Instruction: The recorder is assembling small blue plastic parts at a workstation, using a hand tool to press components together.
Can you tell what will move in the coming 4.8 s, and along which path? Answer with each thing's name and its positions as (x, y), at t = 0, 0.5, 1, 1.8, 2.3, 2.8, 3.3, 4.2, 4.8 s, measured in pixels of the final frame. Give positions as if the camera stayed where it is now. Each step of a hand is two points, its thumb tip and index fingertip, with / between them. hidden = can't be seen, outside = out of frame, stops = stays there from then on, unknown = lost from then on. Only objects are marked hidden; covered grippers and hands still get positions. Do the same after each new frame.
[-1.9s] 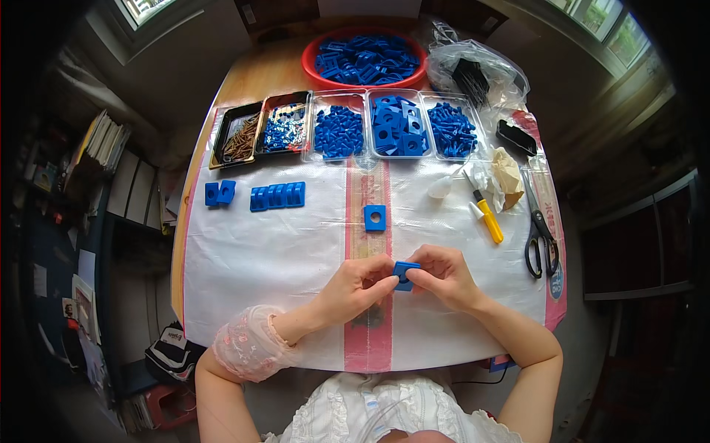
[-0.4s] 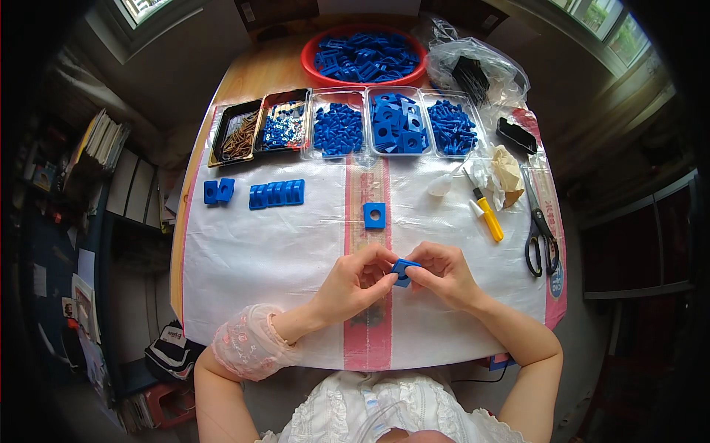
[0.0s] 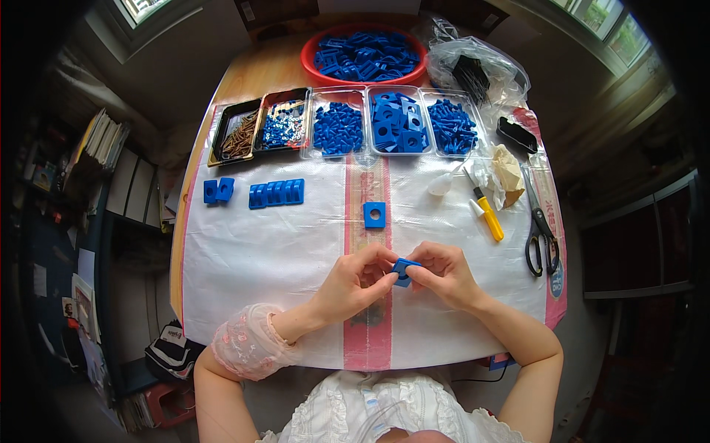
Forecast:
right hand: (409, 269)/(406, 269) (410, 267)/(407, 266) (409, 269)/(405, 267) (422, 246)/(412, 266) (425, 250)/(417, 235) (431, 240)/(421, 253) (402, 278)/(404, 243) (423, 245)/(415, 254) (406, 269)/(404, 267)

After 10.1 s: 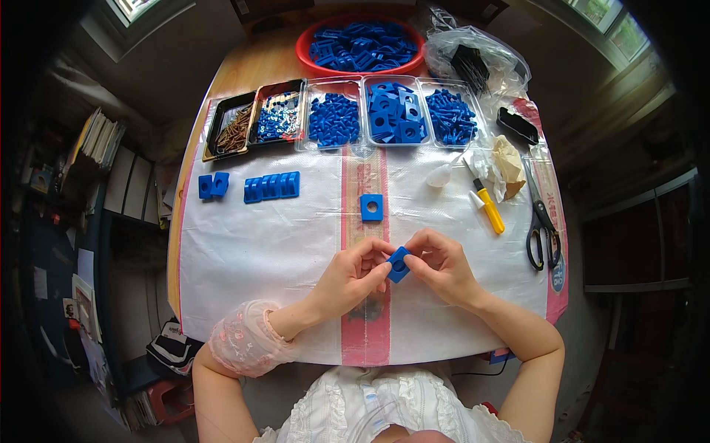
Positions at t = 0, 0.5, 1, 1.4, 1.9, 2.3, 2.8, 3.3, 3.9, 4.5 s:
blue plastic block with round hole: (398, 265) (398, 261) (396, 266) (395, 264) (393, 264) (394, 263) (392, 266) (205, 201) (205, 209) (206, 213)
left hand: (389, 267)/(396, 255) (390, 266)/(389, 255) (389, 264)/(385, 261) (388, 261)/(384, 260) (386, 260)/(382, 260) (390, 261)/(388, 256) (383, 270)/(388, 252) (206, 204)/(203, 195) (201, 209)/(197, 205) (227, 164)/(226, 160)
right hand: (407, 257)/(405, 255) (408, 260)/(407, 254) (405, 264)/(405, 259) (404, 270)/(403, 257) (403, 274)/(400, 254) (403, 269)/(401, 253) (419, 246)/(411, 238) (415, 247)/(409, 240) stops

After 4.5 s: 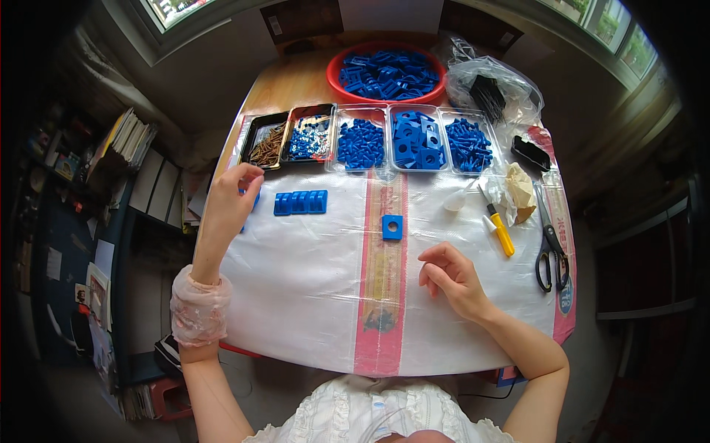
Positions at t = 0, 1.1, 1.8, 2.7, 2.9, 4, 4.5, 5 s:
flat blue plate with round hole: hidden hidden hidden hidden hidden (416, 269) (428, 266) (419, 253)
left hand: (262, 176)/(261, 172) (381, 92)/(378, 77) (339, 229)/(341, 225) (337, 231)/(342, 228) (346, 229)/(350, 223) (414, 287)/(417, 256) (415, 259)/(422, 268) (403, 243)/(422, 246)
right hand: (429, 268)/(424, 261) (427, 273)/(421, 267) (425, 273)/(419, 267) (425, 271)/(419, 267) (425, 272)/(420, 268) (428, 265)/(425, 266) (437, 258)/(436, 263) (504, 250)/(500, 234)

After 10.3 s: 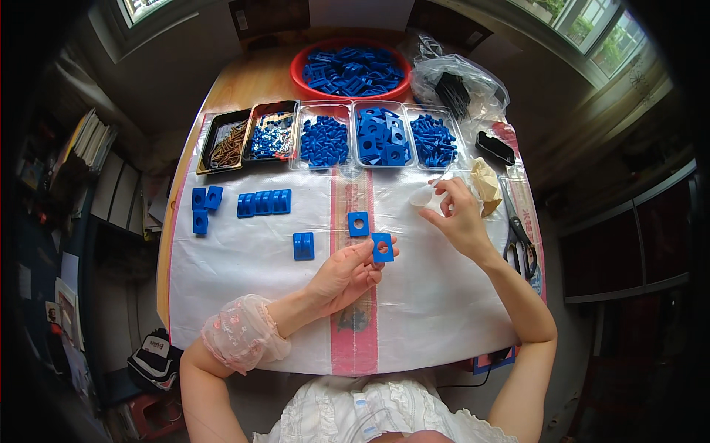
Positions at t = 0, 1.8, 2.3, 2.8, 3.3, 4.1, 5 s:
small white glue bottle: (423, 197) (458, 223) (459, 227) (461, 228) (462, 229) hidden (461, 228)
right hand: (424, 212)/(433, 189) (468, 216)/(466, 220) (466, 218)/(469, 226) stops

